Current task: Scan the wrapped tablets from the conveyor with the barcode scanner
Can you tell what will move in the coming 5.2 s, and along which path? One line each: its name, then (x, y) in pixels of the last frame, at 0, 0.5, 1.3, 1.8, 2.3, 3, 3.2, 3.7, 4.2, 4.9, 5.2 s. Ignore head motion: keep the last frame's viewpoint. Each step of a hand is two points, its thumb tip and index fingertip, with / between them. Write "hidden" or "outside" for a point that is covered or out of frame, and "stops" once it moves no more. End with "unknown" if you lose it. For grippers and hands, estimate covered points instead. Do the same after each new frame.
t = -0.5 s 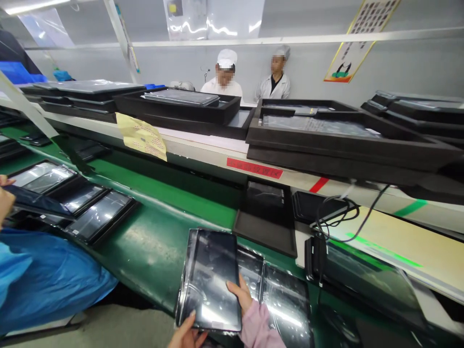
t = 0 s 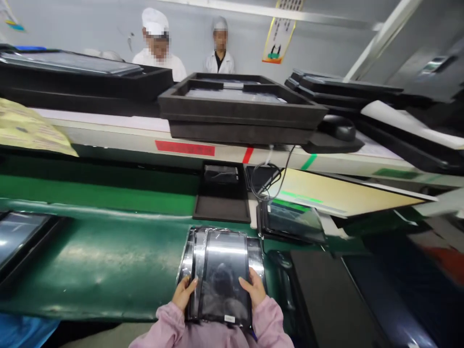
black barcode scanner: (283, 269) (283, 269) (283, 269) (283, 269) (271, 289) (251, 327) (251, 325) (241, 333) (238, 344) (237, 339) (237, 336)
plastic-wrapped tablet with one label: (223, 276) (242, 276) (245, 273) (223, 271) (223, 269) (221, 262) stops
left hand: (198, 275)/(197, 280) (204, 285)/(192, 275) (190, 277)/(190, 274) (205, 277)/(189, 267) (207, 275)/(188, 259) (211, 287)/(214, 267) (214, 315)/(224, 283) (213, 308)/(223, 282) (215, 302)/(220, 281) (212, 301)/(218, 283) (212, 300)/(219, 280)
right hand: (240, 276)/(241, 267) (260, 276)/(259, 268) (261, 273)/(259, 263) (240, 267)/(242, 256) unknown

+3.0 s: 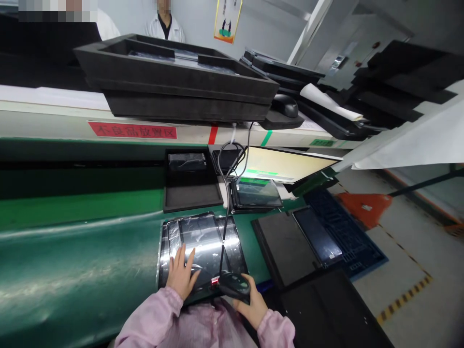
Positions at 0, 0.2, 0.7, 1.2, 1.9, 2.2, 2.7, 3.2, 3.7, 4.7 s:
black barcode scanner: (234, 286) (235, 285) (227, 294) (224, 303) (221, 299) (222, 297) (217, 294) (217, 295) (216, 295) (220, 293)
left hand: (194, 268)/(194, 251) (201, 291)/(206, 261) (200, 285)/(206, 260) (200, 280)/(202, 260) (197, 279)/(201, 262) (197, 279)/(202, 260) (191, 266)/(200, 256) (192, 266)/(200, 256) stops
right hand: (235, 300)/(239, 276) (235, 300)/(240, 276) (231, 311)/(233, 281) (224, 327)/(229, 286) (220, 323)/(227, 284) (221, 320)/(227, 284) (218, 316)/(222, 282) (218, 316)/(221, 281) (217, 316)/(221, 281) (220, 308)/(226, 278)

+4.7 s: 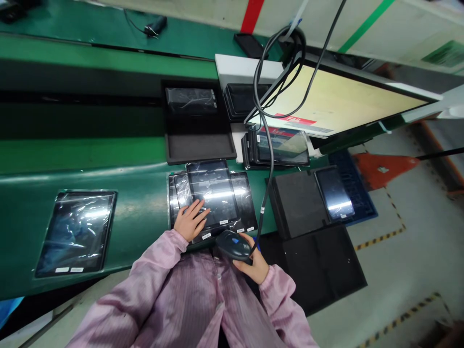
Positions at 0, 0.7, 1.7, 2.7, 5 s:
black barcode scanner: (234, 246) (266, 187) (274, 191) stops
plastic-wrapped tablet with one label: (213, 194) (213, 194) (206, 208) (207, 206) (302, 144)
left hand: (203, 220)/(210, 210) (210, 230)/(212, 210) unknown
right hand: (235, 260)/(241, 234) (264, 192)/(275, 183) (219, 206)/(226, 203) (221, 208)/(223, 198) unknown

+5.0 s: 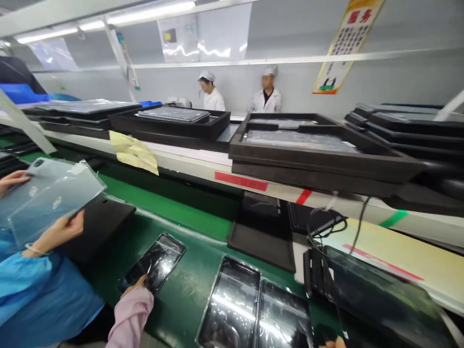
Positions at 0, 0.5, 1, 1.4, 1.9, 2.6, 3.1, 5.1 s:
plastic-wrapped tablet with two labels: hidden (154, 270) (167, 276) (216, 288) (257, 303) (279, 312) (302, 329) hidden

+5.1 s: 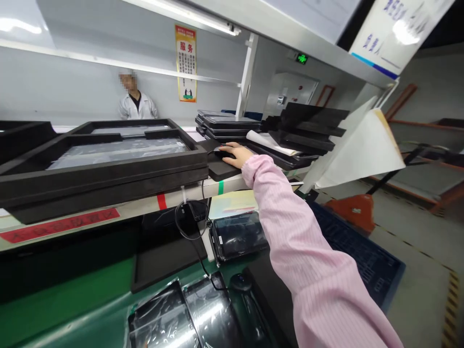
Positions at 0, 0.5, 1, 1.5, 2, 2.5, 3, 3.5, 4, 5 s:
black barcode scanner: (241, 287) (241, 287) (241, 287) (241, 287) (241, 287) (241, 287) (241, 287) (241, 287) (236, 286) outside
plastic-wrapped tablet with two labels: hidden hidden (162, 343) (166, 347) (166, 347) (167, 347) (167, 341) (167, 340) outside outside
right hand: (225, 158)/(220, 147) (228, 157)/(222, 146) (225, 158)/(220, 146) (225, 158)/(220, 147) (224, 159)/(219, 147) (223, 159)/(218, 146) (222, 158)/(217, 147) (268, 214)/(273, 200) (235, 299)/(239, 292) outside

